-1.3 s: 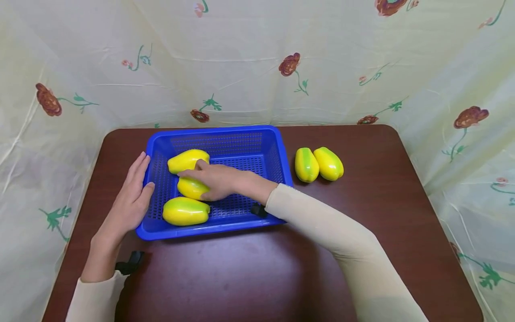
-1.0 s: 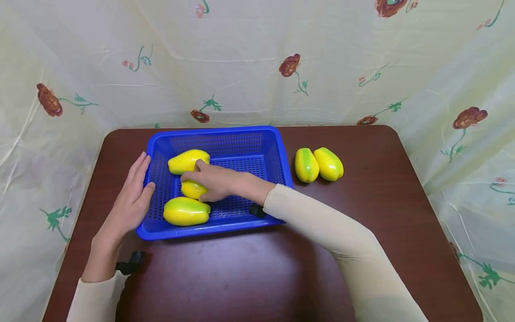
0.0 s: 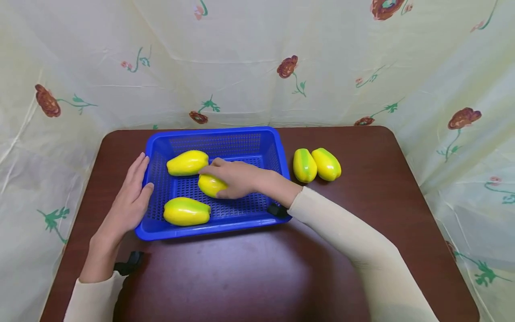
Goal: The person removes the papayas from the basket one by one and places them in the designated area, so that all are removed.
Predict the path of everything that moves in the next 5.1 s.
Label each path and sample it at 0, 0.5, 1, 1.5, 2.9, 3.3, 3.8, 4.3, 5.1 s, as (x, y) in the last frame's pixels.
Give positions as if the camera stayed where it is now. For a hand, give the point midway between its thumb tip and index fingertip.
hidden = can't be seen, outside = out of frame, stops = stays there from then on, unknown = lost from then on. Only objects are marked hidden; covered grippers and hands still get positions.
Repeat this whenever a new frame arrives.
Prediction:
yellow-green papaya: (213, 184) (225, 179) (238, 173) (252, 163) (300, 151) (315, 151) (331, 150) (344, 152) (352, 155)
right hand: (204, 185) (218, 179) (231, 172) (245, 161) (302, 144) (317, 145) (336, 144) (348, 147) (357, 149)

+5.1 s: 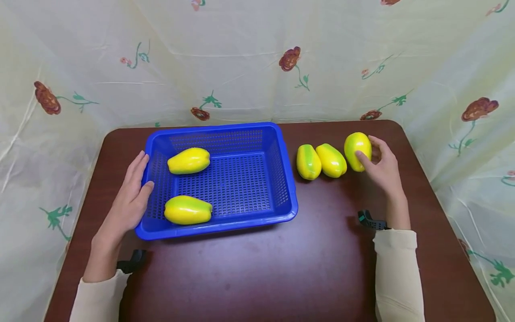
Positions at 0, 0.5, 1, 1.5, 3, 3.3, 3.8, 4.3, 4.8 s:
yellow-green papaya: (358, 151) (354, 156) stops
right hand: (364, 144) (359, 148) (357, 151) (358, 149) (357, 150) (358, 149) (360, 148) (346, 145) (325, 143)

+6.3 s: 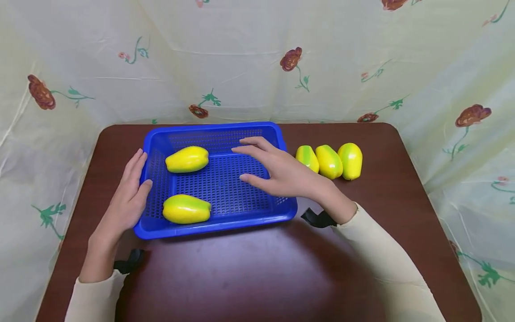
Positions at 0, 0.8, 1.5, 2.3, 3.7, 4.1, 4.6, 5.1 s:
yellow-green papaya: (187, 209) (187, 209) (186, 210) (183, 211) (186, 205) (190, 196) (206, 185) (219, 184)
right hand: (235, 165) (201, 187) (176, 207) (172, 215) (174, 208) (181, 198) (196, 185) (211, 184)

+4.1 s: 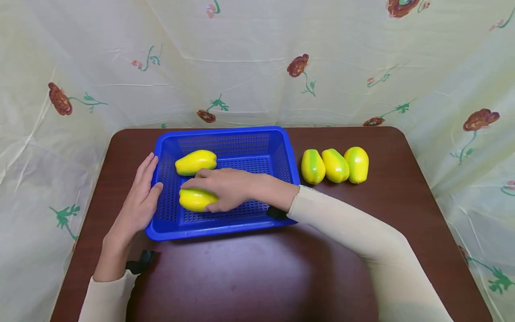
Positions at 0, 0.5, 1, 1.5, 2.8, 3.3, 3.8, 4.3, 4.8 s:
yellow-green papaya: (200, 199) (215, 188) (229, 187) (249, 183) (302, 188) (320, 194) (322, 202) stops
right hand: (191, 201) (207, 188) (222, 187) (246, 180) (308, 186) (326, 191) (326, 199) stops

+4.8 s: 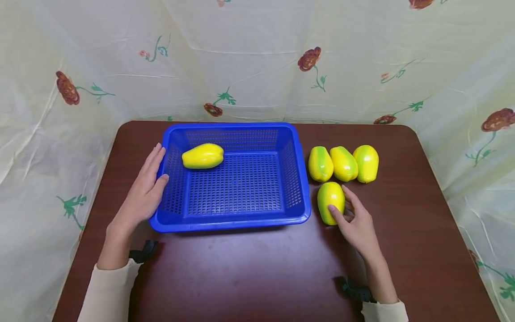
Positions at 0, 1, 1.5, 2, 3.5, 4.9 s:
right hand: (335, 198) (337, 196) (341, 194) (341, 189) (307, 166) (221, 156)

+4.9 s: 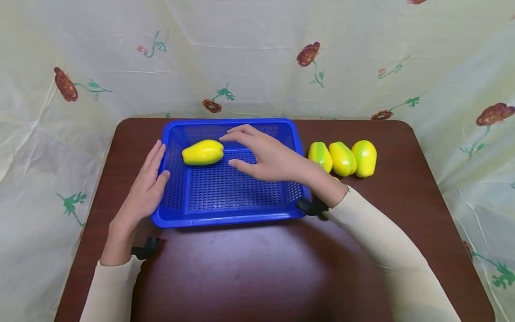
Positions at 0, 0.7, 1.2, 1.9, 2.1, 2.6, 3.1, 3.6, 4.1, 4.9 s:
yellow-green papaya: (203, 153) (203, 153) (203, 154) (201, 155) (201, 155) (201, 155) (204, 161) (206, 163) (209, 163) (212, 165)
right hand: (223, 152) (206, 154) (200, 152) (189, 158) (188, 159) (191, 161) (197, 162) (200, 161) (202, 163) (206, 166)

